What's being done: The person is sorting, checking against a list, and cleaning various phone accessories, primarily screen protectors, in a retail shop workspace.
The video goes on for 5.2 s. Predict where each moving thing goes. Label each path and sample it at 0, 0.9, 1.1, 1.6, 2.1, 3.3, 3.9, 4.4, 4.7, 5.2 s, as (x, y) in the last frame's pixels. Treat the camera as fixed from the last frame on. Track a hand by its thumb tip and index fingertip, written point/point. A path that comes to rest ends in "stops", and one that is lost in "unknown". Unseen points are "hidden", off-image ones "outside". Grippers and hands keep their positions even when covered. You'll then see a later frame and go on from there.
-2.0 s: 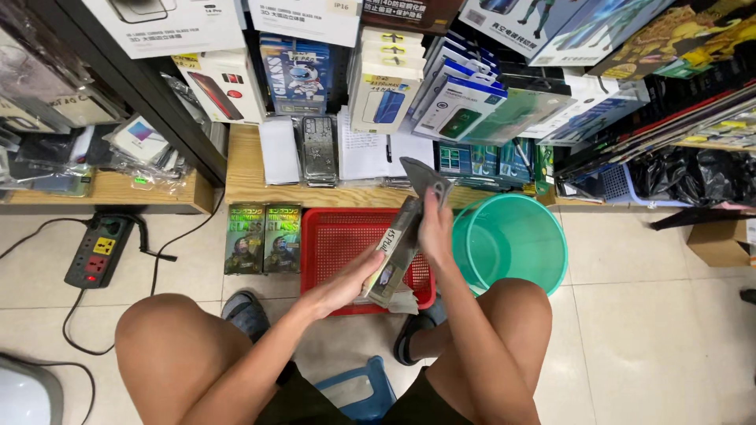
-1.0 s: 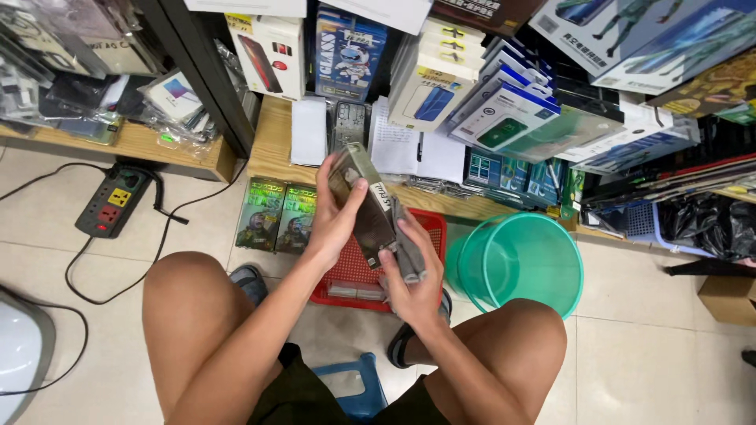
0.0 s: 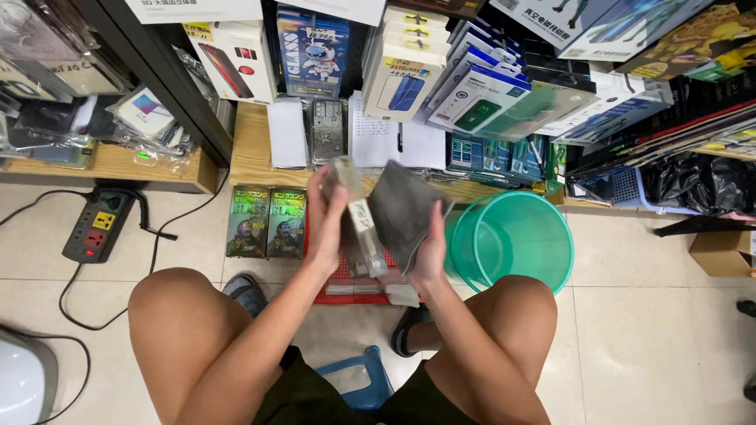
green holographic screen protector box: (358, 218) (359, 245) (379, 259) (353, 212) (375, 256) (339, 189) (311, 171) (335, 211) (343, 218) (352, 221)
grey cleaning cloth: (405, 210) (379, 201) (397, 181) (392, 227) (402, 192) (398, 215) (357, 248) (522, 225) (537, 248) (532, 245)
left hand: (345, 185)/(333, 166) (351, 191)/(369, 200) (385, 206)/(382, 208) (310, 174)/(307, 156) (386, 214)/(370, 194) (327, 179)/(314, 170) (288, 169)/(275, 167) (341, 200)/(308, 180) (351, 208)/(323, 186) (355, 212)/(329, 188)
right hand: (439, 195)/(404, 185) (376, 222)/(365, 182) (416, 191)/(399, 159) (376, 230)/(375, 212) (389, 205)/(392, 197) (421, 200)/(396, 200) (370, 222)/(375, 233) (541, 210)/(544, 218) (539, 231)/(557, 233) (532, 249)/(551, 226)

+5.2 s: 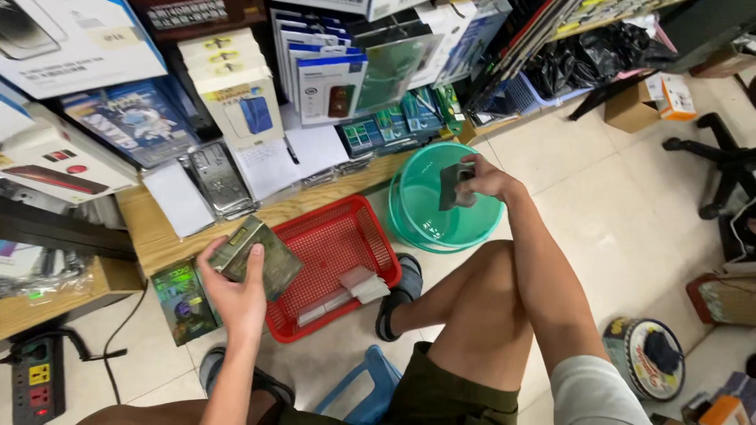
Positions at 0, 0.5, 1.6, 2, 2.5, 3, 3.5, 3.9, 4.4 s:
green holographic screen protector box: (259, 257) (264, 261) (248, 242) (269, 251) (269, 254) (276, 250) (267, 247) (265, 247) (254, 248)
grey cleaning cloth: (457, 185) (449, 192) (427, 207) stops
left hand: (257, 247)/(219, 238) (265, 249)/(229, 240) (289, 253)/(222, 217) (296, 272)/(255, 226) (284, 269)/(256, 230) (292, 271)/(259, 222) (297, 261)/(259, 245) (293, 265)/(254, 222) (298, 269)/(232, 218)
right hand: (454, 191)/(463, 162) (467, 172)/(474, 162) (304, 251)/(287, 236) (278, 249)/(270, 229) (278, 253)/(272, 230) (300, 235)/(289, 221) (285, 218)/(281, 215) (281, 249)/(276, 234) (278, 263)/(264, 237)

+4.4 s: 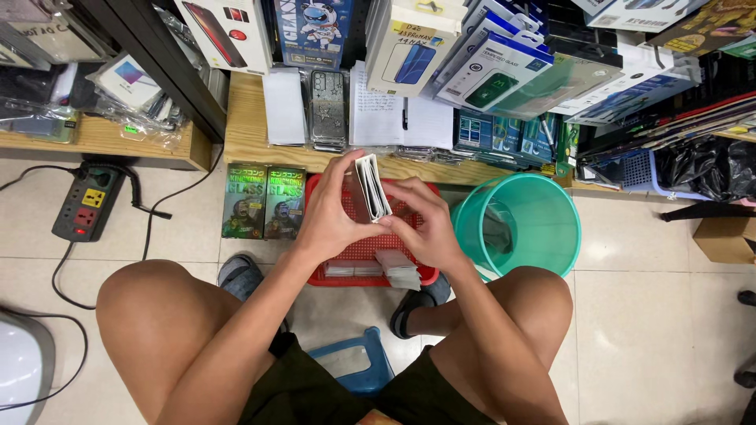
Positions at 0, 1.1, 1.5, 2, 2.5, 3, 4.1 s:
green holographic screen protector box: (367, 190) (396, 143) (395, 146) (360, 124) (305, 102) (384, 198) (380, 241)
stack of white-sleeved screen protectors: (371, 189) hidden hidden (402, 177) (413, 158) (466, 148) (400, 211)
left hand: (395, 229)/(362, 151) (377, 178)/(295, 129) (371, 188)/(369, 152) (335, 177)/(315, 139) (259, 132)/(262, 125) (355, 202)/(349, 210) (384, 208)/(399, 218)
right hand: (381, 215)/(381, 184) (437, 172)/(438, 154) (437, 169)/(404, 151) (409, 166)/(404, 162) (442, 161)/(443, 161) (495, 158)/(486, 151) (405, 194)/(419, 149)

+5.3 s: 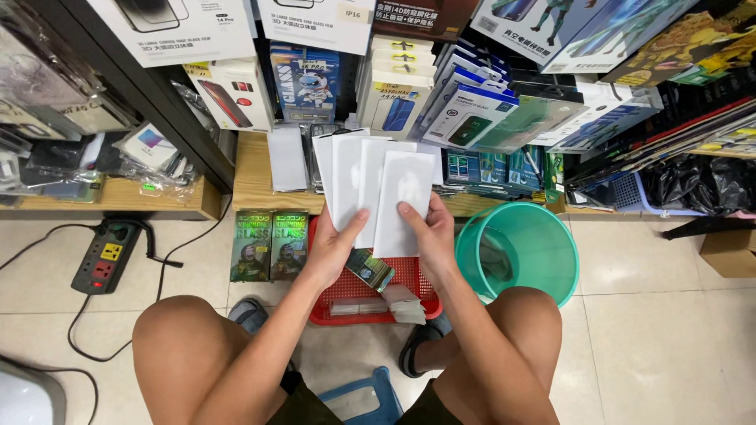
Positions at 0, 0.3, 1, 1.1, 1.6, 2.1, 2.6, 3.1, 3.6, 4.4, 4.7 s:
stack of white-sleeved screen protectors: (376, 192) (371, 193) (381, 206) (384, 207) (348, 206) (373, 220) (313, 215) (339, 216) (261, 244) (262, 251) (262, 251)
single white protector sleeve: hidden hidden hidden hidden hidden hidden hidden hidden hidden (293, 202) (357, 226)
left hand: (363, 210)/(357, 192) (347, 203)/(350, 196) (375, 213)/(379, 208) (370, 211)/(366, 197) (381, 220)/(341, 172) (398, 267)/(372, 184) (343, 202)/(302, 194) (361, 223)/(302, 194) (371, 246)/(342, 211) (348, 215)/(321, 190) (350, 207)/(353, 199)
right hand: (398, 203)/(409, 194) (400, 201)/(405, 194) (389, 204)/(404, 194) (387, 213)/(397, 189) (375, 229)/(372, 199) (388, 208)/(364, 204) (347, 248)/(339, 228) (339, 244)/(343, 243) (273, 261)/(287, 250) (338, 244)/(352, 242) (371, 255)/(379, 251)

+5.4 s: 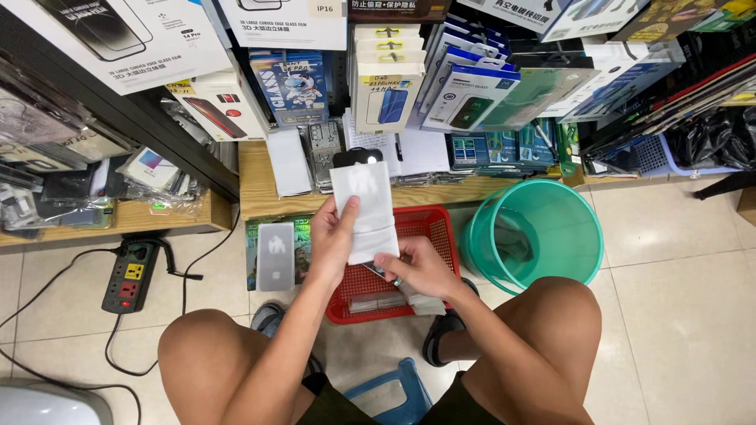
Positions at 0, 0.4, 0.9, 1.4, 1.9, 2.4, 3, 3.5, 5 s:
single white protector sleeve: (365, 213) (384, 237) (398, 266) (395, 275) (354, 189) (349, 192) (346, 194) (357, 187) (340, 206)
black glass screen protector: (357, 157) (394, 185) (431, 204) (480, 171) (392, 216) (387, 220) (385, 220) (383, 225) (370, 201)
left hand: (353, 199)/(359, 199) (383, 221)/(385, 225) (399, 249)/(404, 249) (401, 253)/(405, 255) (356, 201)/(368, 201) (361, 203)/(367, 214) (364, 205)/(368, 213) (357, 209)/(372, 188) (352, 198)/(361, 196)
right hand: (378, 258)/(379, 270) (436, 192)/(416, 193) (459, 182)/(451, 187) (510, 176)/(481, 145) (421, 202)/(380, 200) (414, 205)/(377, 208) (412, 203)/(368, 218) (408, 205)/(366, 232) (396, 223)/(397, 199)

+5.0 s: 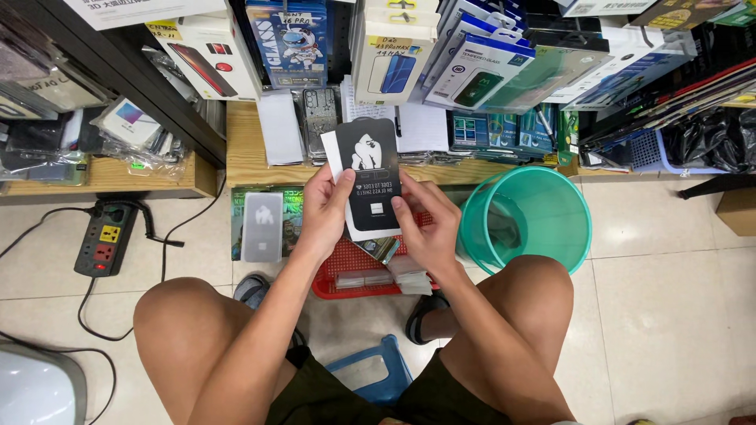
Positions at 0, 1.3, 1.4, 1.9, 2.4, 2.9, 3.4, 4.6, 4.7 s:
single white protector sleeve: (337, 177) (363, 207) (361, 211) (388, 231) (389, 245) (395, 245) (385, 232) (364, 236) (370, 229)
black glass screen protector: (370, 174) (421, 150) (447, 158) (452, 161) (423, 180) (437, 181) hidden hidden hidden
left hand: (350, 170)/(360, 169) (364, 177)/(368, 190) (367, 184)/(368, 198) (402, 218)/(397, 231) (408, 235)/(408, 240) (411, 230)/(408, 240) (398, 214)/(397, 218) (412, 259)/(411, 254) (413, 258)/(411, 253)
right hand: (395, 199)/(399, 174) (400, 190)/(430, 148) (449, 178)/(449, 146) (490, 163)/(446, 148) (460, 180)/(424, 166) (489, 179)/(444, 156) (444, 174)/(402, 168) (328, 245)/(338, 245) (314, 240)/(326, 241)

